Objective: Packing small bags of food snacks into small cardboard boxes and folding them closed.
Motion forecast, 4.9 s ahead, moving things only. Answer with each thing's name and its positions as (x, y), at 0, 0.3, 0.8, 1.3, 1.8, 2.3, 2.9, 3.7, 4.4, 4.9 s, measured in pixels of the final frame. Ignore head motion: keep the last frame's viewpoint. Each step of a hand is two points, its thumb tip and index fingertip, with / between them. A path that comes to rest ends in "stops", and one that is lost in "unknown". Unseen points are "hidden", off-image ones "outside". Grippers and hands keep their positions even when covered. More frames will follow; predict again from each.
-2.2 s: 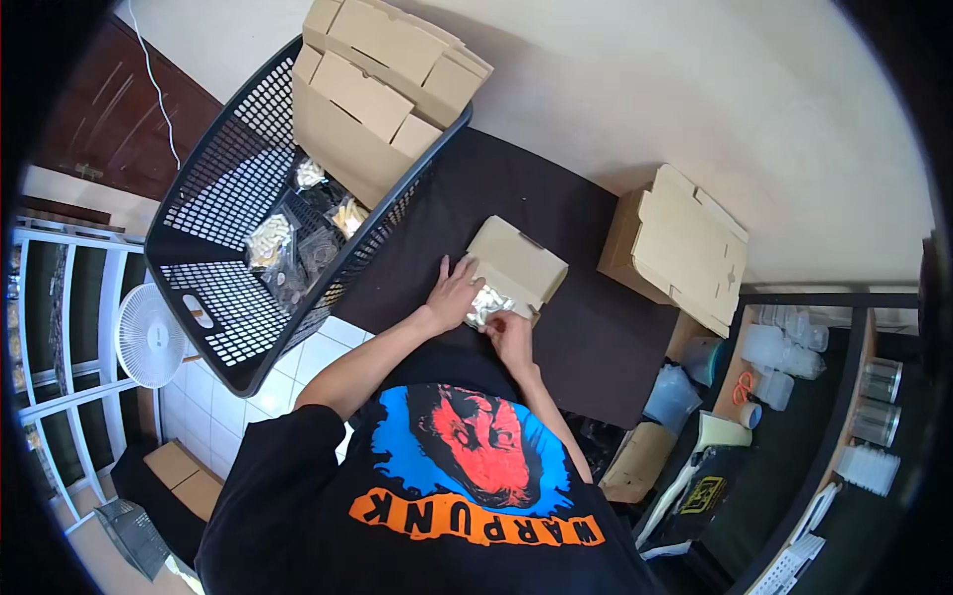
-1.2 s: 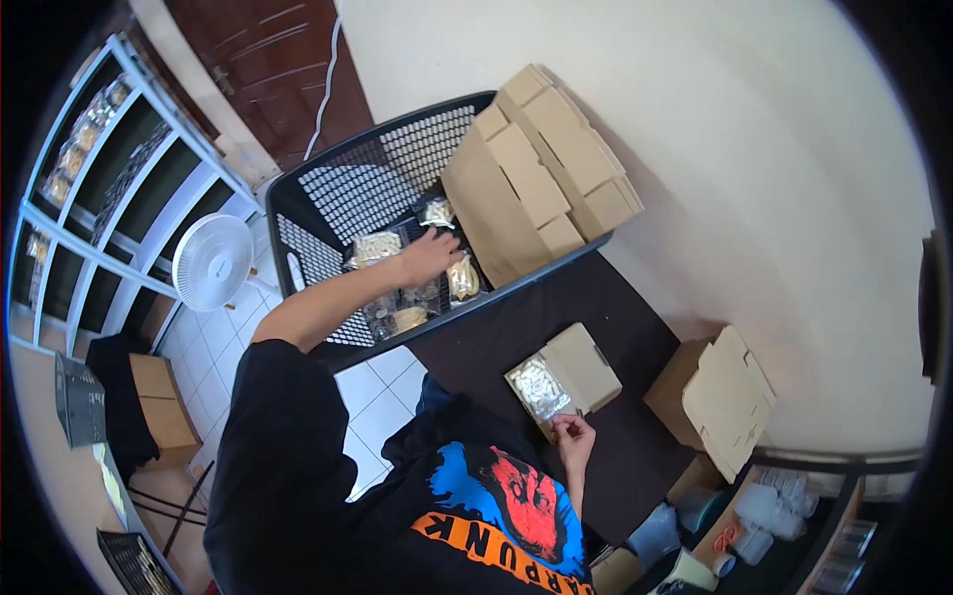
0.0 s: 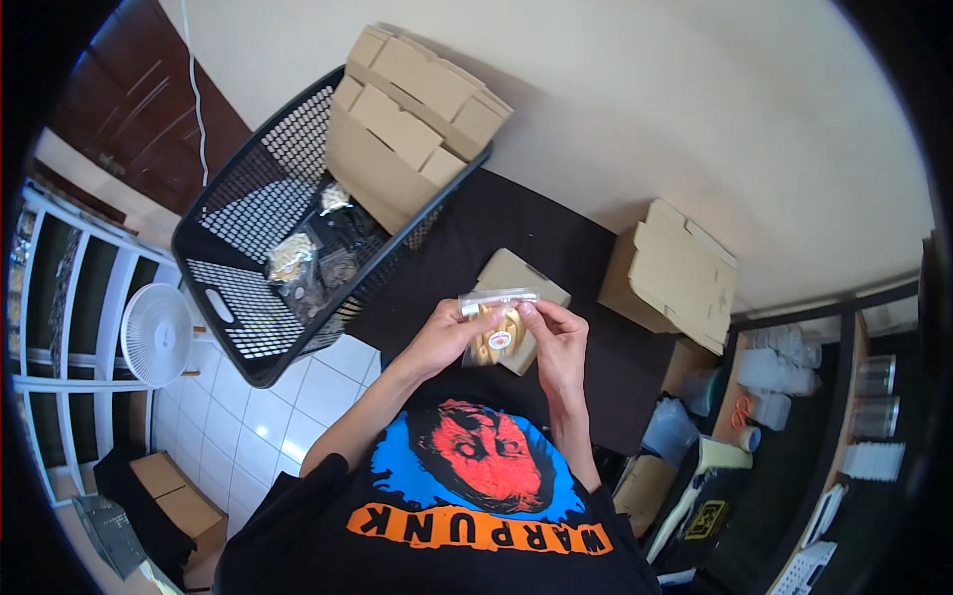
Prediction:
small cardboard box: (521, 297) (521, 297) (521, 297) (521, 297) (521, 297) (519, 313) (499, 325) (490, 349) stops
bag of yellow snacks: (496, 327) (532, 341) (512, 336) (524, 338) (518, 334) (524, 350) (524, 350) (524, 350) hidden hidden
left hand: (497, 312)/(511, 310) (524, 325)/(526, 314) (498, 327)/(492, 322) (497, 343)/(496, 313) (488, 345)/(510, 319) (496, 277)/(485, 253) (462, 292)/(473, 273) (448, 335)/(456, 330) (459, 373)/(485, 336) (468, 371)/(494, 346)
right hand: (522, 309)/(517, 300) (551, 314)/(548, 313) (561, 328)/(563, 325) (536, 349)/(541, 340) (507, 361)/(504, 330) (569, 313)/(576, 316) (545, 317)/(553, 312) (539, 350)/(535, 343) (494, 382)/(495, 352) (494, 379)/(488, 355)

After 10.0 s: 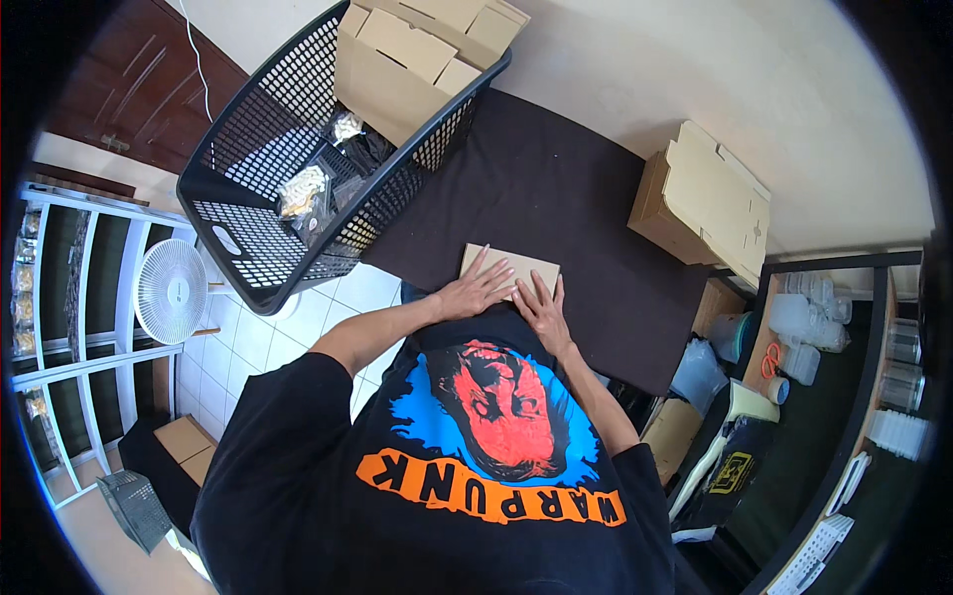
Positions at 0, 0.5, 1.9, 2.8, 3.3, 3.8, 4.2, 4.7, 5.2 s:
small cardboard box: (515, 274) (511, 275) (532, 287) (504, 334) (451, 391) (445, 383) (450, 366) (516, 251) (518, 250)
left hand: (492, 304)/(516, 288) (500, 303)/(505, 278) (535, 252)/(527, 233) (463, 310)/(475, 296) (437, 389)/(452, 357) (445, 363)/(458, 345) (455, 325)/(467, 298) (503, 280)/(488, 231) (472, 271)/(486, 231)
right hand: (526, 315)/(512, 291) (522, 302)/(530, 280) (520, 287)/(541, 273) (561, 339)/(585, 311) (481, 400)/(496, 380) (466, 379)/(488, 362) (475, 352)/(492, 345) (512, 316)/(510, 321) (563, 269)/(569, 261)

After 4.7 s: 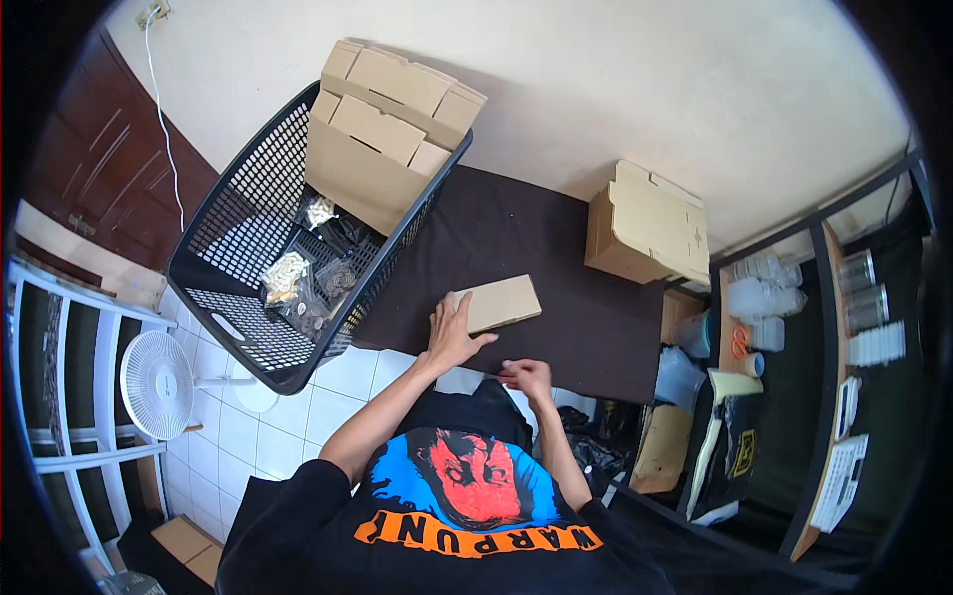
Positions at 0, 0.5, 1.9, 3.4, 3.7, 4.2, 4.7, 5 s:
small cardboard box: (494, 305) (494, 304) (488, 282) stops
bag of white snacks: hidden hidden (486, 310) (494, 320) (430, 322) (406, 328) (419, 336) (422, 339)
bag of yellow snacks: hidden hidden (568, 318) (583, 327) (557, 320) (491, 296) (472, 309) (476, 316)
left hand: (487, 333)/(465, 292) (455, 331)/(461, 293) (493, 304)/(489, 287) (475, 320)/(474, 313) (420, 322)/(420, 315) (407, 325)/(409, 324) (428, 330)/(429, 328) (431, 332)/(434, 331)
right hand: (499, 365)/(498, 370) (536, 313)/(539, 305) (538, 318)/(545, 312) (528, 321)/(539, 295) (561, 345)/(568, 299) (482, 289)/(517, 278) (478, 324)/(475, 297) (476, 317)/(485, 300)

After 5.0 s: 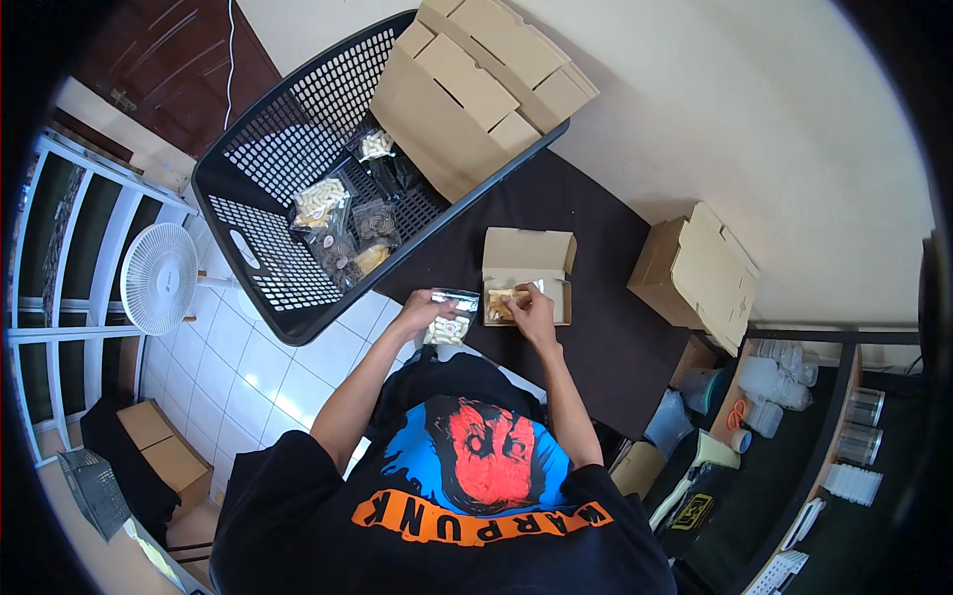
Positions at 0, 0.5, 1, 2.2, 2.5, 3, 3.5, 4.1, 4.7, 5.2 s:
small cardboard box: (527, 277) (527, 277) (527, 277) (527, 277) (527, 277) (527, 278) (530, 293) (527, 316) stops
bag of white snacks: (448, 320) (464, 321) (534, 320) (568, 313) (563, 308) (581, 320) (581, 320) (581, 320) (581, 320) hidden
bag of yellow snacks: (505, 303) (502, 306) hidden hidden hidden (522, 314) (522, 314) (522, 314) (522, 314) hidden
left hand: (454, 303)/(457, 302) (464, 300)/(467, 299) (511, 286)/(511, 282) (519, 305)/(503, 288) (507, 319)/(516, 286) (488, 256)/(462, 234) (490, 276)/(490, 258) (478, 306)/(480, 295) (486, 307)/(480, 299) (485, 331)/(504, 291)
right hand: (504, 302)/(518, 287) (499, 298)/(518, 289) (527, 293)/(522, 291) (543, 307)/(540, 291) (536, 314)/(533, 303) (570, 251)/(581, 245) (573, 276)/(577, 268) (570, 305)/(569, 299) (568, 319)/(569, 304) (559, 344)/(563, 309)

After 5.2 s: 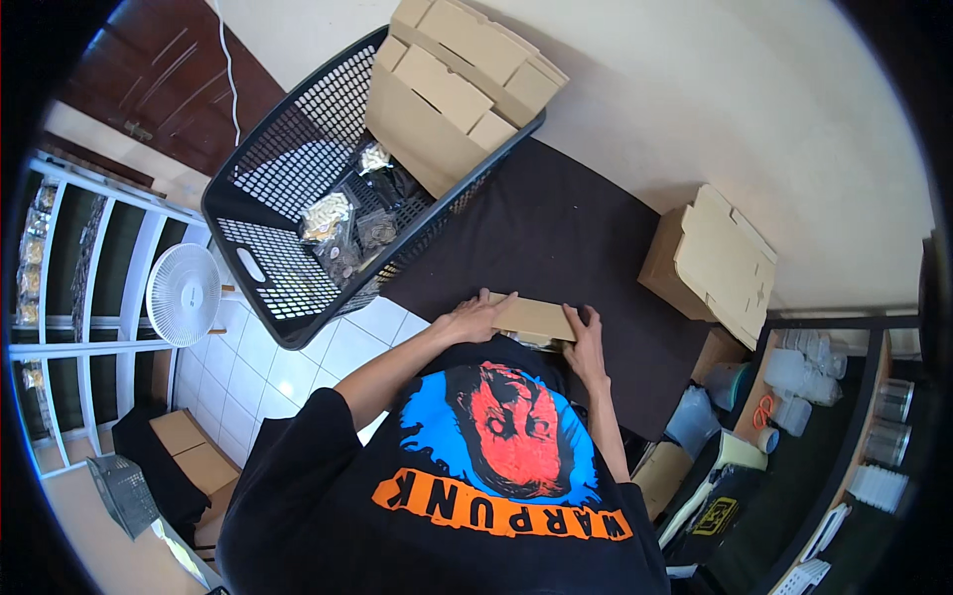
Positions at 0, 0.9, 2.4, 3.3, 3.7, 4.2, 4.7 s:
small cardboard box: (530, 320) (522, 326) (526, 325) (524, 324) (524, 317) (515, 307) (516, 302)
left hand: (490, 332)/(507, 291) (506, 352)/(528, 304) (505, 349)/(530, 306) (499, 345)/(532, 308) (500, 345)/(526, 306) (509, 332)/(503, 332) (509, 323)/(503, 326)
right hand: (566, 342)/(567, 306) (523, 355)/(519, 325) (529, 352)/(521, 326) (530, 351)/(521, 327) (529, 348)/(521, 324) (524, 340)/(519, 313) (525, 337)/(521, 311)

